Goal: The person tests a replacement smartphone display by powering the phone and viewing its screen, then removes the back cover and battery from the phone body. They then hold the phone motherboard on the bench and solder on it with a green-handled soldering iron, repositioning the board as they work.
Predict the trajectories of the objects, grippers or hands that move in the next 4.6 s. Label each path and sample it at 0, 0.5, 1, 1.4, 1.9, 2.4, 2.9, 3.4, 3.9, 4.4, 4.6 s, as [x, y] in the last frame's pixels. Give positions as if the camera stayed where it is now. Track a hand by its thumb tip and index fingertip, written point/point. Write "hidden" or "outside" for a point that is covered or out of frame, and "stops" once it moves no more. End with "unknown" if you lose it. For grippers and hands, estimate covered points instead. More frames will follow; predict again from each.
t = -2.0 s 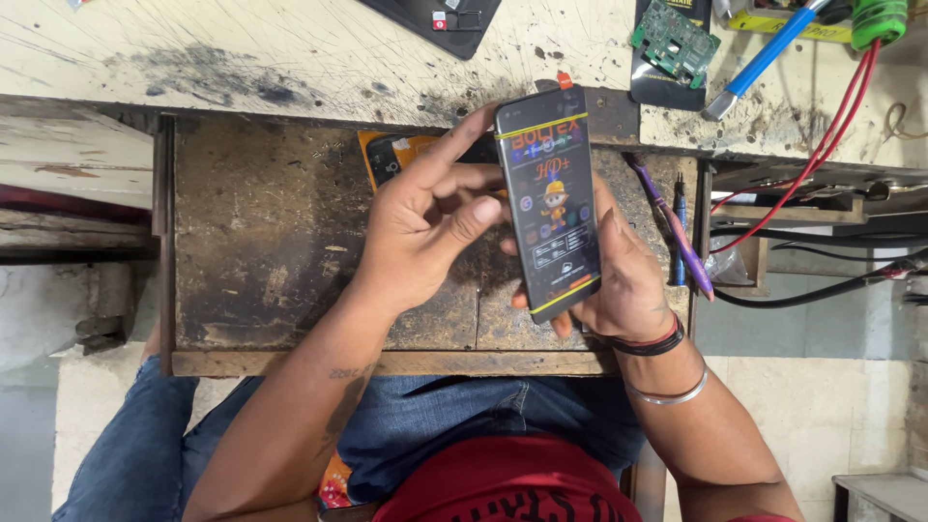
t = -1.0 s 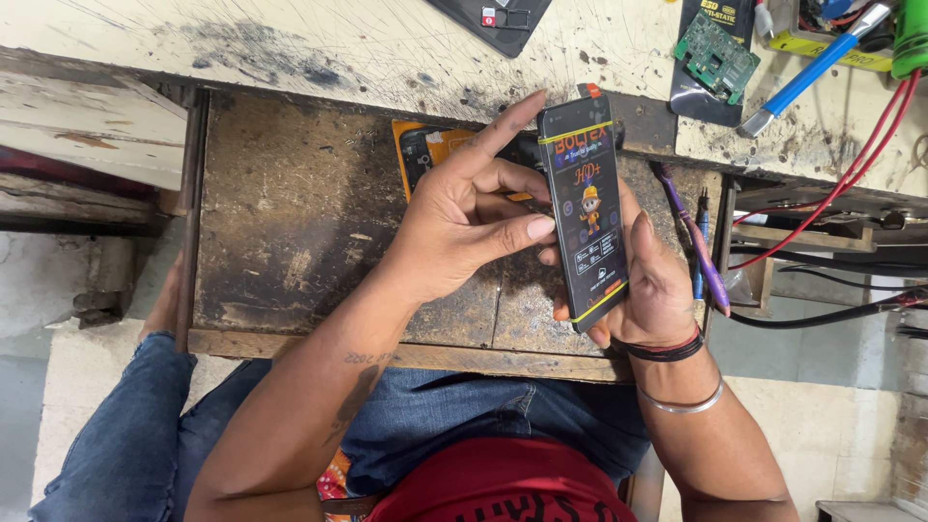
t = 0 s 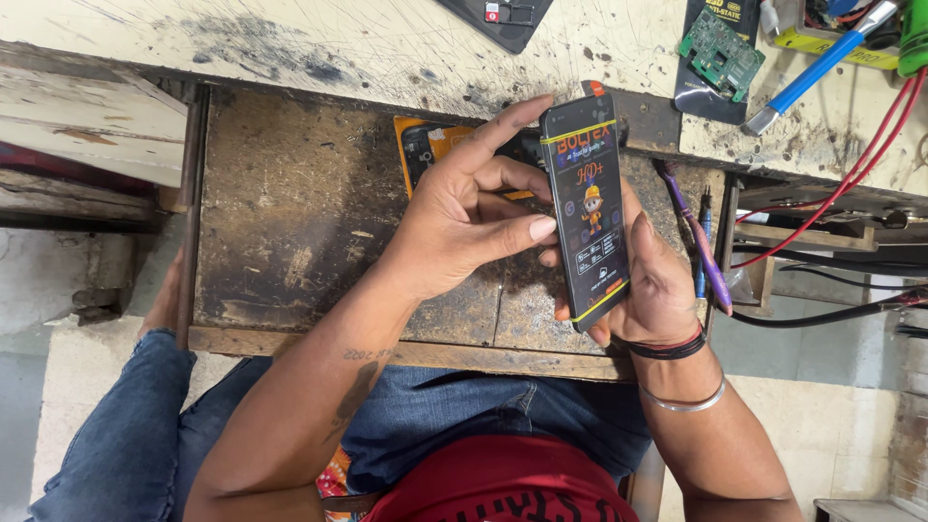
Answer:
smartphone with Boltex-printed display film: [587, 212] [580, 208] [591, 194] [597, 194] [603, 193] [603, 196] [604, 195] [608, 201] [589, 192] [584, 188] [587, 180]
left hand: [550, 228]/[537, 100] [542, 225]/[530, 100] [554, 210]/[543, 87] [559, 209]/[550, 88] [567, 206]/[559, 84] [569, 209]/[561, 86] [567, 209]/[560, 87] [570, 217]/[563, 93] [551, 206]/[544, 81] [546, 205]/[538, 79] [549, 195]/[543, 69]
right hand: [654, 215]/[582, 164] [643, 216]/[578, 155] [655, 206]/[591, 146] [662, 202]/[590, 150] [667, 205]/[595, 152] [668, 206]/[599, 151] [666, 206]/[595, 153] [671, 210]/[600, 152] [652, 201]/[585, 142] [645, 201]/[583, 142] [648, 190]/[581, 136]

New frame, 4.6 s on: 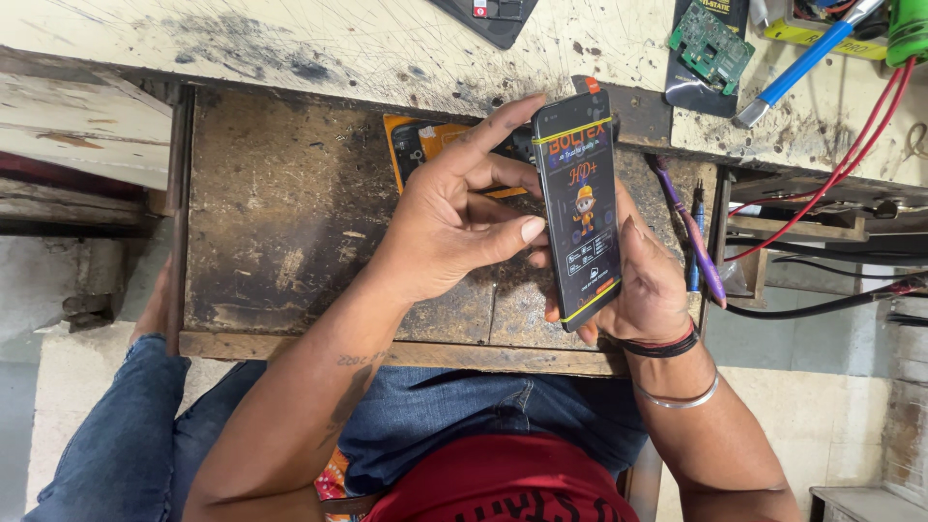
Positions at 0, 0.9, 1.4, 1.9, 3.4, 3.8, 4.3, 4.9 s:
smartphone with Boltex-printed display film: [579, 210] [572, 201] [570, 194] [573, 193] [557, 189] [558, 191] [559, 193] [562, 199]
left hand: [539, 229]/[530, 101] [532, 221]/[523, 91] [529, 214]/[520, 85] [532, 212]/[525, 85] [512, 189]/[508, 77] [511, 190]/[510, 78] [512, 196]/[509, 85] [516, 200]/[515, 91]
right hand: [641, 221]/[572, 162] [632, 215]/[572, 150] [630, 209]/[570, 146] [636, 207]/[569, 149] [618, 198]/[555, 142] [619, 201]/[557, 142] [621, 203]/[558, 142] [625, 211]/[564, 147]

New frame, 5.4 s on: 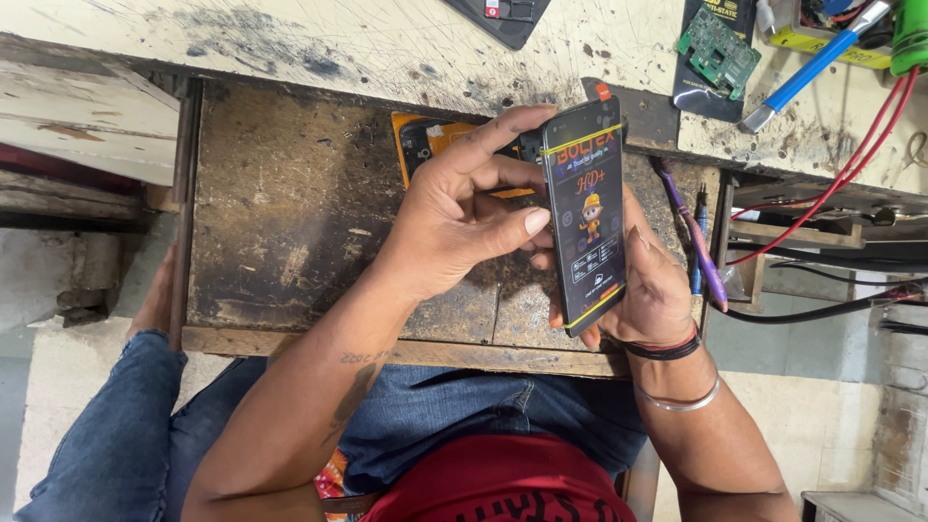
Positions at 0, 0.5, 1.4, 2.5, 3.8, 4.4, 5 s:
smartphone with Boltex-printed display film: [586, 216] [587, 214] [600, 186] [588, 187] [635, 119] [643, 177] [626, 185]
left hand: [542, 216]/[543, 113] [544, 214]/[545, 111] [497, 150]/[534, 75] [551, 209]/[562, 193] [538, 177]/[555, 155] [510, 132]/[540, 155] [551, 181]/[550, 210]
right hand: [645, 230]/[586, 164] [646, 229]/[585, 160] [665, 198]/[589, 160] [615, 221]/[592, 162] [668, 151]/[633, 131] [672, 211]/[635, 184] [648, 223]/[623, 194]

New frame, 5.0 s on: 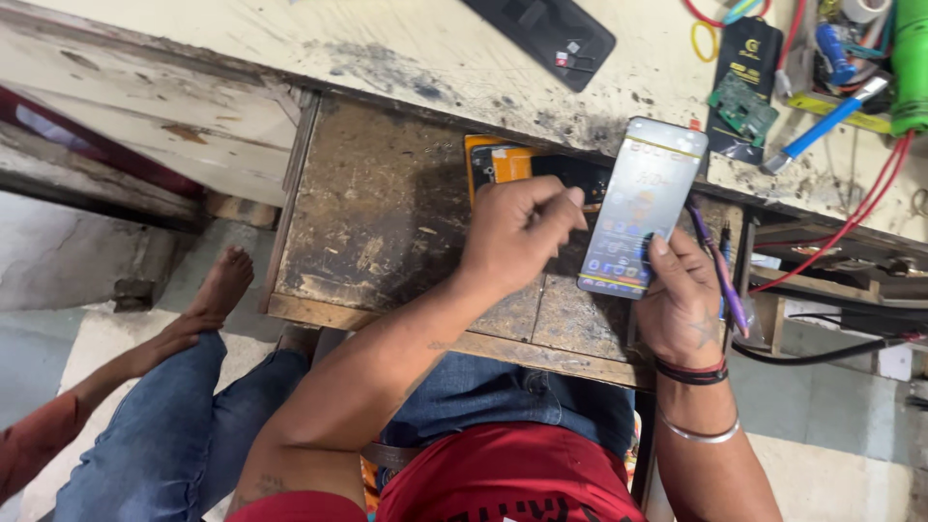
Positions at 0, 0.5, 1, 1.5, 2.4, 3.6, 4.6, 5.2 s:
smartphone with Boltex-printed display film: [642, 209] [659, 207] [644, 210] [619, 218] [623, 219] [625, 222] [627, 226] [632, 228]
left hand: [579, 195]/[576, 222] [617, 256]/[577, 269] [630, 312]/[603, 173] [623, 312]/[605, 189] [625, 313]/[613, 185] [620, 311]/[609, 184] [622, 314]/[611, 187] [623, 315]/[616, 188]
right hand: [662, 241]/[640, 218] [671, 244]/[651, 218] [638, 257]/[627, 251] [647, 262]/[640, 240] [650, 266]/[645, 251] [647, 273]/[643, 260] [649, 276]/[642, 263] [655, 275]/[646, 264]

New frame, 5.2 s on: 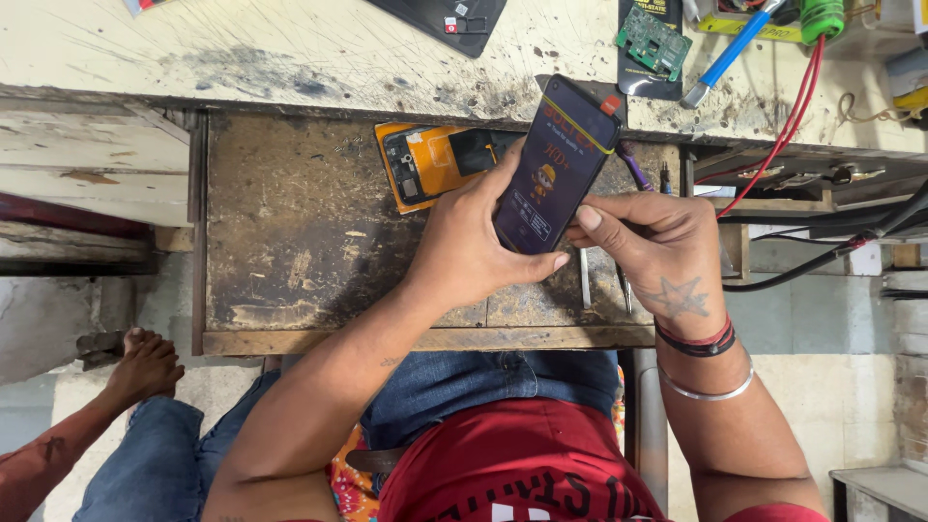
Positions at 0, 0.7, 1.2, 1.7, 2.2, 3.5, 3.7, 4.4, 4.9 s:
smartphone with Boltex-printed display film: [555, 170] [563, 170] [617, 225] [597, 256] [583, 257] [518, 199] [511, 192] [511, 205] [511, 205]
black and blue phone housing frame: [451, 155] [451, 155] [451, 155] [457, 151] [455, 152] [394, 226] [391, 220] [398, 225] [412, 237]
left hand: [563, 260]/[529, 132] [564, 264]/[531, 129] [525, 211]/[514, 176] [461, 198]/[452, 175] [457, 199]/[446, 188] [408, 277]/[345, 200] [406, 273]/[336, 201] [409, 269]/[353, 218] [406, 272]/[376, 250]
right hand: [587, 213]/[578, 204] [596, 226]/[587, 202] [638, 252]/[637, 235] [623, 273]/[617, 260] [606, 269]/[601, 256] [548, 194]/[538, 193] [536, 188]/[537, 177] [533, 233]/[534, 209] [460, 276]/[455, 258]

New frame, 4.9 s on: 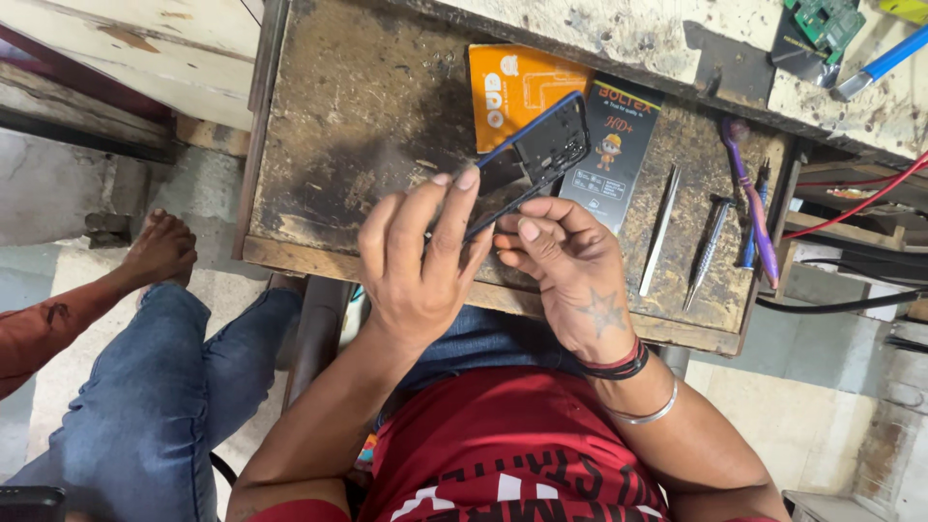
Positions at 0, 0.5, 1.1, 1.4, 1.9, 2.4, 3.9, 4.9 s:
black and blue phone housing frame: [506, 171] [525, 182] [506, 182] [498, 181] [491, 187] [489, 187] [498, 203] [499, 201]
left hand: [485, 208]/[468, 176] [483, 218]/[480, 200] [483, 229]/[456, 171] [489, 242]/[447, 156] [483, 248]/[444, 162] [480, 246]/[441, 163] [459, 185]/[463, 154] [486, 172]/[468, 154]
right hand: [530, 227]/[526, 207] [523, 227]/[525, 216] [518, 224]/[520, 222] [524, 231]/[520, 222] [516, 229]/[511, 225] [517, 222]/[511, 221] [528, 230]/[521, 236] [521, 235]/[515, 232]

